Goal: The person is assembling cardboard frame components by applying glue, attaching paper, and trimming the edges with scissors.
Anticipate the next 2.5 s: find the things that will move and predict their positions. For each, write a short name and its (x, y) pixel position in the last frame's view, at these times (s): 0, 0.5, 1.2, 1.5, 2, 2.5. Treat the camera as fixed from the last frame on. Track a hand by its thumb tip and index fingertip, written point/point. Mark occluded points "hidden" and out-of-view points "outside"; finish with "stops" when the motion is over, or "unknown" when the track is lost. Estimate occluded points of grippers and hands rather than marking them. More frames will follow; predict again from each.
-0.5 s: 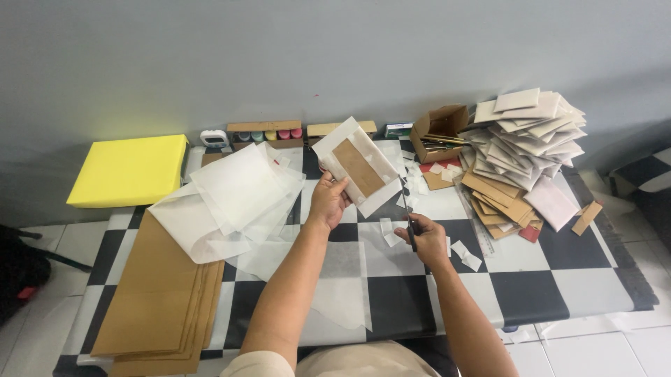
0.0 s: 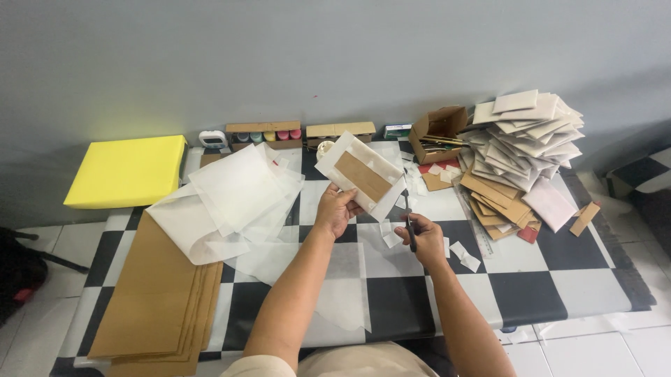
white paper with cardboard strip: (362, 176) (363, 176) (331, 212) (330, 210) (324, 212) (324, 212)
black-handled scissors: (408, 216) (414, 214) (437, 207) (433, 202) (423, 199) (423, 199)
thin glue brush: hidden hidden (338, 150) (338, 150) (338, 150) (339, 164)
left hand: (358, 189)/(351, 179) (359, 189)/(351, 181) (340, 205)/(338, 184) (344, 201)/(329, 182) (334, 175)/(309, 154) (339, 177)/(326, 152)
right hand: (393, 231)/(401, 218) (398, 225)/(408, 214) (434, 229)/(446, 213) (434, 223)/(442, 215) (373, 208)/(382, 174) (349, 178)/(350, 178)

